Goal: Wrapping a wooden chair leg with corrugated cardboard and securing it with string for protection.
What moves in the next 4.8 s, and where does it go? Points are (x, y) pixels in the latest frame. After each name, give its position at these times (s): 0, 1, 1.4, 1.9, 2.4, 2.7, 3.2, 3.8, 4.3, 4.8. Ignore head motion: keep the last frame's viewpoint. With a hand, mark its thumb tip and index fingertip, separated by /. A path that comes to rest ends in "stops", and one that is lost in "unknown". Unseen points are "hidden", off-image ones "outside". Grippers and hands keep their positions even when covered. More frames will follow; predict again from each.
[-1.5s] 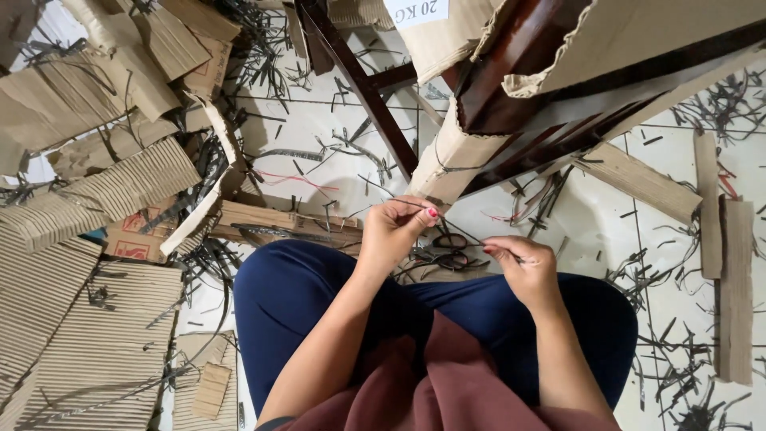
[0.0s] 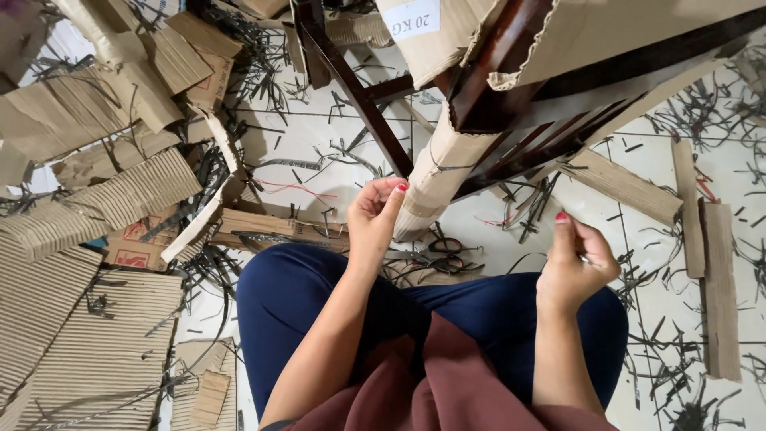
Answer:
black plastic string: (485, 168) (451, 188) (432, 183) (429, 207) (435, 210) (433, 202) (430, 207) (421, 206) (416, 201) (417, 197)
left hand: (404, 186)/(403, 180) (394, 172)/(385, 159) (380, 165)/(390, 166) (429, 225)/(432, 219) (431, 214)/(444, 215) (439, 211)/(441, 211) (420, 201)/(421, 202) (432, 220)/(431, 217) (377, 185)/(384, 190) (359, 171)/(354, 176)
right hand: (563, 215)/(566, 214) (468, 192)/(468, 189) (459, 188)/(458, 183) (448, 214)/(443, 207) (433, 226)/(432, 226) (425, 235)/(442, 206) (441, 210)/(434, 209) (435, 217)/(430, 218) (422, 223)/(429, 232) (445, 215)/(454, 222)

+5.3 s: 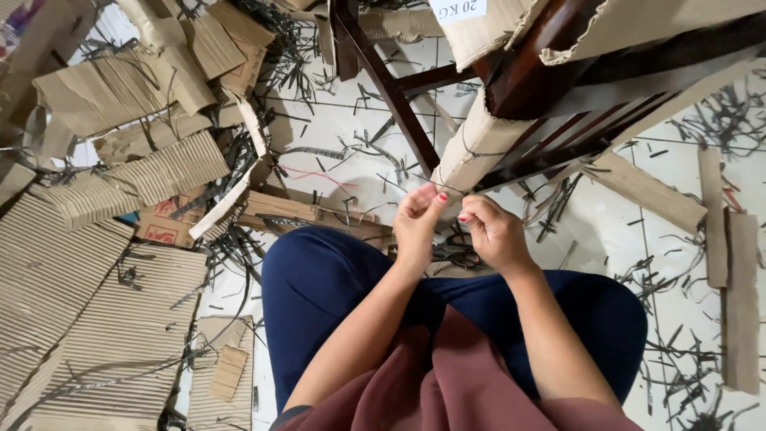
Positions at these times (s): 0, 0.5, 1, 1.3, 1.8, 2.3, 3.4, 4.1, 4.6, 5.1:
left hand: (447, 192)/(433, 184) (454, 191)/(453, 198) (454, 193)/(457, 192) (451, 193)/(454, 192) (448, 187)/(445, 189) (443, 208)/(438, 174) (439, 198)/(419, 182) (440, 196)/(410, 184) (447, 192)/(412, 185) (427, 186)/(408, 191)
right hand: (457, 212)/(463, 218) (452, 217)/(459, 220) (461, 197)/(466, 194) (452, 196)/(462, 192) (454, 193)/(451, 195) (454, 197)/(447, 196) (450, 195)/(446, 196) (453, 194)/(448, 197) (450, 197)/(449, 198) (463, 194)/(461, 195)

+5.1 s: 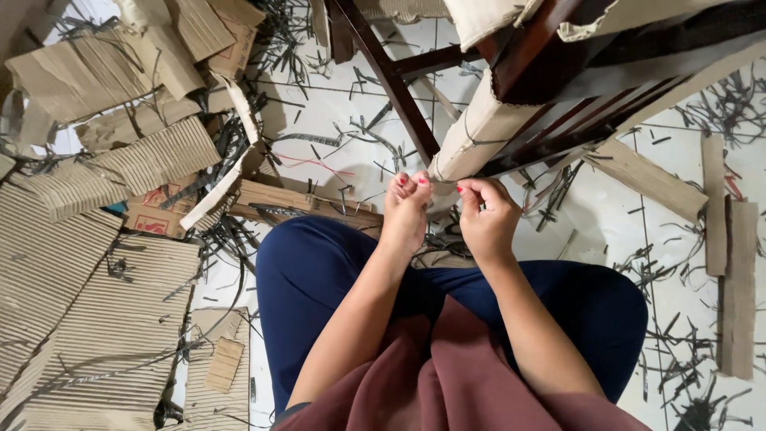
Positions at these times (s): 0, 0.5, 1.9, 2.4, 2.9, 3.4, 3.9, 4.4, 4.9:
black plastic string: (443, 181) (445, 180) (436, 196) (440, 188) (441, 192) (432, 210) (428, 213) (424, 218) (424, 221)
black-handled scissors: (443, 239) (443, 239) (455, 241) (441, 229) (437, 234) (479, 254) (477, 224) (466, 216) (467, 219)
left hand: (424, 174)/(404, 180) (449, 195)/(440, 186) (430, 225)/(429, 221) (424, 203)/(431, 205) (430, 213)/(432, 210) (421, 239)/(423, 244) (421, 240)/(424, 243) (417, 243)/(419, 246) (414, 247)/(420, 247)
right hand: (461, 183)/(459, 184) (448, 212)/(452, 205) (466, 242)/(475, 250) (467, 239)/(476, 226) (433, 255)/(442, 237) (483, 289)/(481, 274) (523, 261)/(487, 258) (493, 239)/(499, 254) (523, 230)/(497, 255)

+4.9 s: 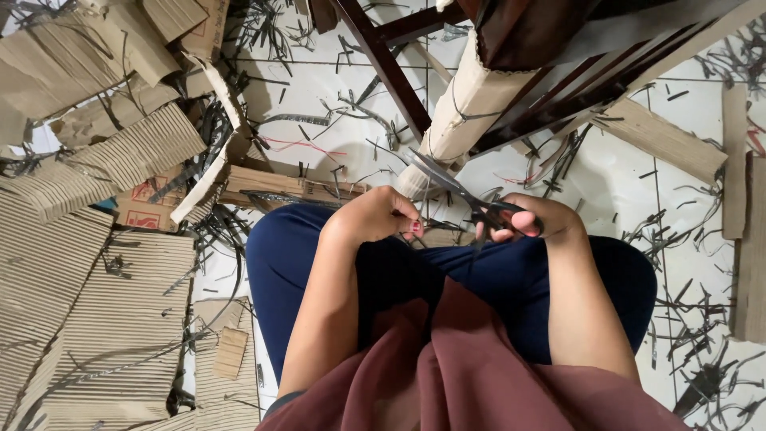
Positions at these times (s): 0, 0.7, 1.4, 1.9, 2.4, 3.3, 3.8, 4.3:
black plastic string: (425, 201) (422, 236) (436, 210) (423, 226) (446, 232) hidden hidden hidden
black-handled scissors: (469, 199) (464, 202) (456, 215) (453, 225) stops
left hand: (416, 229)/(422, 229) (448, 217)/(445, 209) (447, 182)/(444, 181) (425, 201)/(429, 197) (427, 234)/(437, 227) (455, 211)/(453, 185) (452, 247)/(455, 225) (439, 255)/(442, 239)
right hand: (529, 210)/(502, 235) (474, 226)/(472, 219) (465, 214)/(461, 212) (499, 203)/(499, 202) (472, 197)/(465, 181) (520, 178)/(514, 188) (539, 193)/(535, 191) (531, 193)/(530, 206)

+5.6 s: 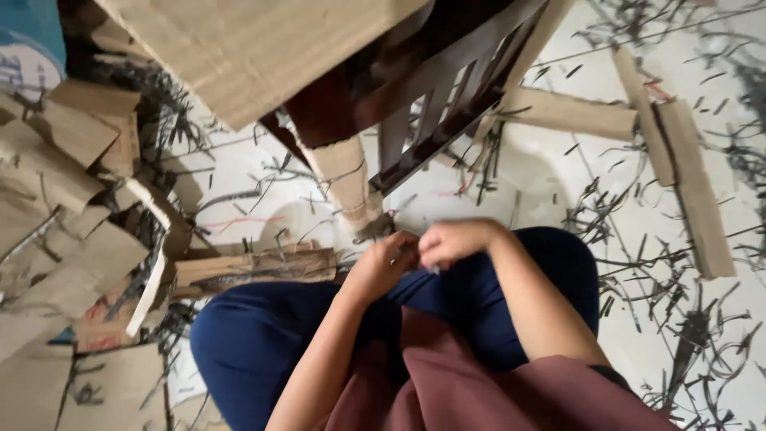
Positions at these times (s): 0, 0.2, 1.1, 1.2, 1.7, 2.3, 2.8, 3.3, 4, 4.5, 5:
black plastic string: (419, 249) (420, 222) (384, 200) (389, 183) (365, 195) (356, 202) (375, 216) (366, 216) (368, 213) (358, 220) (366, 225)
left hand: (411, 258)/(416, 241) (392, 226)/(407, 233) (298, 204)/(311, 200) (294, 203)/(300, 195) (327, 190)/(326, 183) (315, 220)/(308, 222) (370, 221)/(367, 219) (366, 227)/(376, 218) (367, 224)/(370, 220) (351, 226)/(347, 223) (369, 240)/(373, 234)
right hand: (427, 264)/(431, 271) (432, 175)/(429, 192) (461, 186)/(463, 183) (450, 179)/(451, 176) (401, 193)/(397, 193) (399, 205)/(393, 209) (385, 234)/(388, 235) (368, 225)/(368, 223) (370, 222)/(373, 209) (371, 232)/(375, 232) (372, 228)/(373, 225)

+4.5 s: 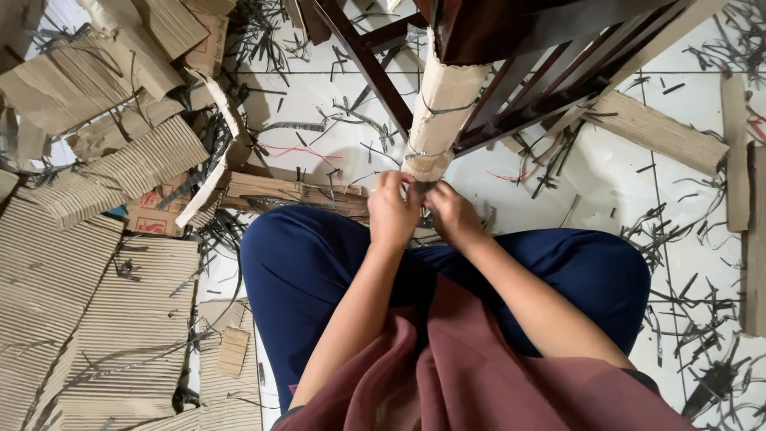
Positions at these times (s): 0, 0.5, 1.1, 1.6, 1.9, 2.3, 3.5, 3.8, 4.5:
left hand: (412, 189)/(410, 186) (418, 210)/(424, 207) (408, 206)/(408, 207) (410, 204)/(408, 209) (411, 201)/(404, 206) (368, 200)/(360, 197) (403, 190)/(412, 190) (389, 186)/(401, 188) (392, 200)/(392, 203)
right hand: (426, 203)/(429, 203) (430, 198)/(432, 195) (430, 202)/(438, 200) (428, 203)/(437, 201) (418, 207)/(422, 208) (428, 204)/(427, 206) (433, 206)/(433, 208) (448, 195)/(458, 198) (444, 189)/(462, 201)

